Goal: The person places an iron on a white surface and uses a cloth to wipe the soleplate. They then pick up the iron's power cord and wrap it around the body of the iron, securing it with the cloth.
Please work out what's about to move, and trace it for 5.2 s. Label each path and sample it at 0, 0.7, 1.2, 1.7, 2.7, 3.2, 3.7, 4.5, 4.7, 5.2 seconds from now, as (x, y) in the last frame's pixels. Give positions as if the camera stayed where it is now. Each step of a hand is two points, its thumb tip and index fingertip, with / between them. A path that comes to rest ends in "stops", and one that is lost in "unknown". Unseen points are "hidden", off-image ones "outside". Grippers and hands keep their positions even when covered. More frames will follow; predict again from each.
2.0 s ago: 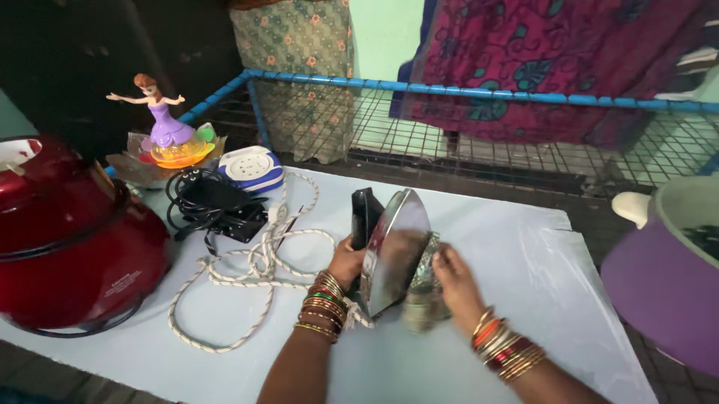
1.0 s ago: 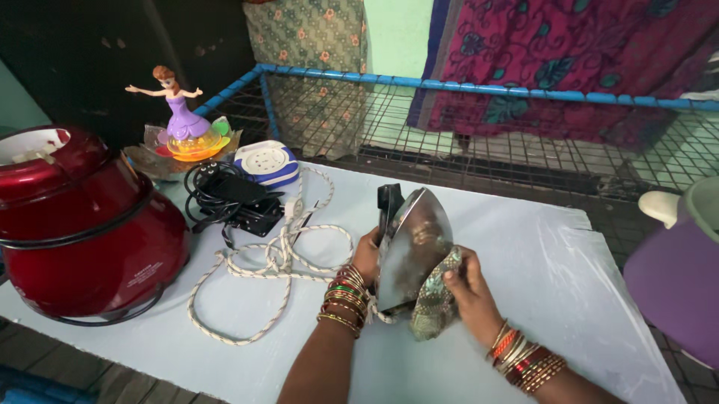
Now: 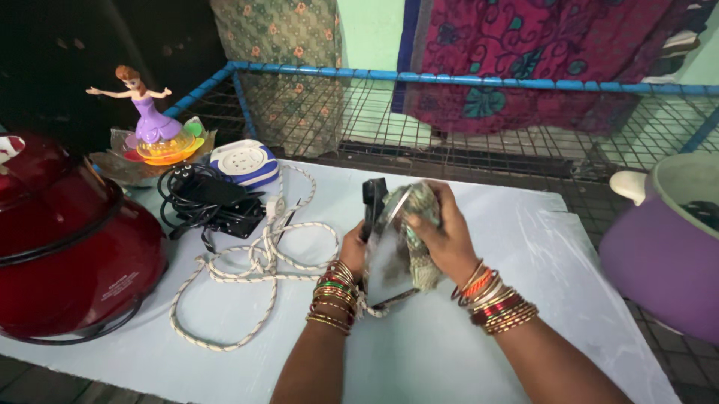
black clothes iron: (388, 241) (398, 235) (409, 228) (443, 229) (448, 237) (448, 224) (445, 227) (437, 231) stops
green and pink patterned cloth: (416, 230) (427, 277) (441, 267) (485, 238) (491, 248) (425, 259) (418, 260) (462, 263) (460, 263) (470, 258)
left hand: (384, 240)/(385, 224) (383, 237)/(380, 223) (391, 232)/(375, 223) (423, 226)/(401, 218) (439, 239)/(413, 217) (408, 226)/(400, 224) (408, 226)/(401, 227) (404, 229)/(396, 227) (406, 239)/(388, 225) (417, 316)/(407, 303)
right hand: (408, 220)/(419, 190) (436, 248)/(435, 230) (460, 230)/(445, 226) (499, 207)/(487, 199) (504, 217)/(505, 212) (430, 252)/(434, 233) (424, 270)/(423, 246) (461, 238)/(468, 220) (459, 239)/(466, 222) (471, 228)/(478, 217)

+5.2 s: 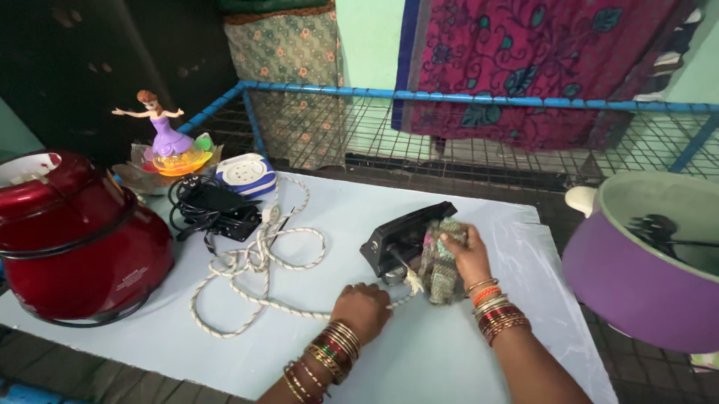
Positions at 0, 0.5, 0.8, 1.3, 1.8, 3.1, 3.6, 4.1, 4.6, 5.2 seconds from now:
green and pink patterned cloth: (442, 261) (375, 286) (386, 281) (388, 291) (387, 291) (397, 287) (386, 290) (348, 273) (405, 296) (433, 306)
white braided power cord: (261, 273) (255, 272) (255, 269) (255, 268) (249, 268) (250, 270) (253, 270) (253, 270) (245, 278) (281, 260)
left hand: (390, 311)/(382, 299) (365, 284)/(366, 272) (372, 285)/(371, 275) (376, 284)/(372, 279) (372, 283)/(370, 279) (344, 275)/(340, 267) (358, 277)/(350, 272) (345, 272)/(344, 262) (365, 269)/(359, 264) (385, 231)/(378, 230)
right hand: (442, 235)/(450, 225) (388, 294)/(364, 257) (391, 295)/(375, 256) (394, 292)/(380, 270) (395, 293)/(381, 271) (402, 290)/(392, 264) (389, 279)/(385, 252) (350, 285)/(345, 240) (390, 278)/(387, 243) (423, 292)/(439, 256)

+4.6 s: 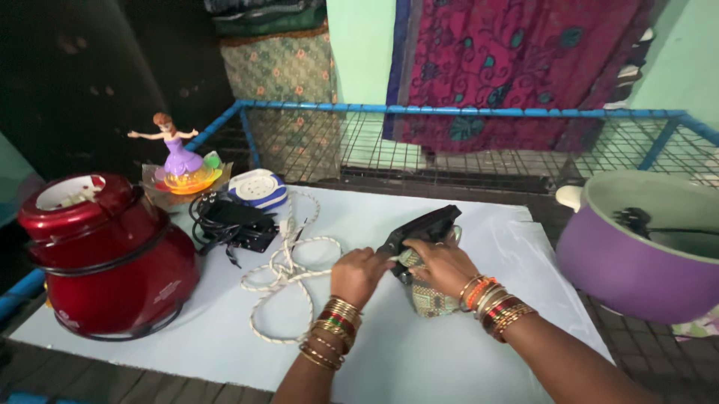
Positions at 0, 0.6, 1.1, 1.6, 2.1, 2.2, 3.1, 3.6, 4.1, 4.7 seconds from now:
green and pink patterned cloth: (427, 287) (450, 296) (443, 216) (436, 247) (436, 246) (439, 250) (390, 226) (422, 278) (431, 283) (453, 292)
white braided power cord: (288, 275) (318, 258) (325, 259) (329, 258) (331, 262) (332, 263) (328, 258) (363, 274) (346, 256) (350, 262)
left hand: (391, 264)/(385, 259) (408, 229)/(401, 228) (420, 237)/(414, 235) (419, 246)/(415, 241) (429, 252)/(426, 237) (426, 249)/(422, 240) (390, 232)/(388, 225) (394, 237)/(389, 233) (417, 247)/(409, 242) (418, 235)/(407, 234)
right hand: (412, 272)/(407, 241) (441, 284)/(452, 251) (437, 227)/(443, 197) (421, 268)/(419, 252) (424, 261)/(422, 232) (424, 263)/(425, 238) (399, 235)/(392, 200) (421, 284)/(417, 250) (422, 277)/(428, 244) (448, 270)/(460, 261)

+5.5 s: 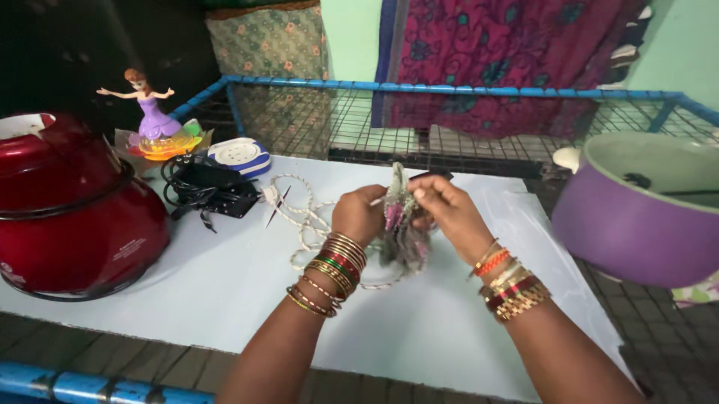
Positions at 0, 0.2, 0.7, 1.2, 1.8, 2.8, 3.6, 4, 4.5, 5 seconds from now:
green and pink patterned cloth: (401, 222) (402, 231) (408, 249) (395, 240) (441, 217) (428, 218) (418, 252) (390, 240) (401, 243) (453, 243)
white braided power cord: (316, 227) (315, 229) (350, 245) (309, 236) (355, 229) (370, 215) (367, 223) (308, 235) (303, 239) (411, 250)
left hand: (390, 202)/(388, 193) (382, 212)/(385, 201) (375, 200)/(372, 198) (383, 202)/(382, 203) (377, 242)/(371, 230) (387, 215)/(384, 211) (356, 185)/(359, 184) (377, 195)/(369, 192) (380, 200)/(372, 199) (426, 236)/(419, 218)
right hand: (422, 195)/(414, 189) (407, 220)/(398, 189) (412, 232)/(409, 210) (409, 230)/(406, 204) (466, 199)/(456, 192) (421, 199)/(425, 175) (404, 230)/(401, 211) (425, 186)/(392, 190) (382, 225)/(383, 234) (456, 258)/(448, 230)

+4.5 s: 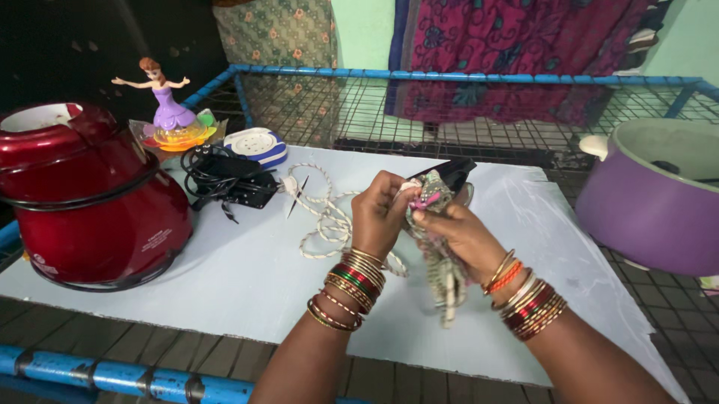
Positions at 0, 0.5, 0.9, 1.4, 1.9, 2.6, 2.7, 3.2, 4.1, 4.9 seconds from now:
green and pink patterned cloth: (436, 233) (492, 234) (476, 174) (454, 177) (420, 185) (409, 226) (411, 227) (301, 150) (364, 201) (416, 217)
white braided power cord: (337, 228) (455, 240) (442, 148) (377, 126) (301, 113) (256, 153) (251, 153) (241, 249) (255, 132) (284, 123)
left hand: (416, 189)/(407, 189) (470, 226)/(463, 208) (457, 152)/(441, 138) (362, 106)/(351, 89) (219, 65)/(204, 55) (77, 64)/(61, 52) (73, 67)/(57, 54) (235, 80)/(219, 64) (164, 53)/(150, 45) (169, 33)/(152, 25)
right hand: (418, 215)/(416, 223) (496, 249)/(487, 220) (490, 189)/(486, 153) (466, 191)/(461, 157) (428, 195)/(426, 170) (421, 235)/(413, 211) (421, 234)/(416, 211) (300, 133)/(288, 119) (354, 213)/(351, 192) (422, 229)/(424, 212)

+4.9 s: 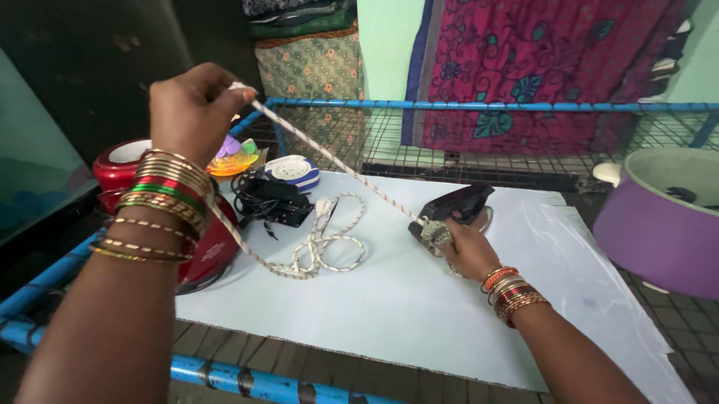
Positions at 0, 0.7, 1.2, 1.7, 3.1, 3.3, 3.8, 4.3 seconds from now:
green and pink patterned cloth: (436, 235) (382, 154) (479, 206) (540, 212) (531, 224) (505, 189) (444, 192) (389, 217)
white braided power cord: (326, 155) (334, 255) (393, 142) (449, 167) (350, 249) (351, 230) (350, 240) (347, 262)
left hand: (247, 92)/(235, 86) (375, 94)/(365, 84) (364, 105)/(347, 96) (424, 147)/(408, 143) (363, 222)/(365, 199) (377, 246)/(379, 214) (348, 271)/(338, 251) (351, 212)/(349, 192)
right hand: (441, 245)/(443, 230) (374, 133)/(361, 132) (470, 218)/(465, 196) (541, 222)/(548, 212) (533, 199)/(539, 195) (501, 178)/(503, 170) (430, 199)/(430, 163) (375, 228)/(367, 190)

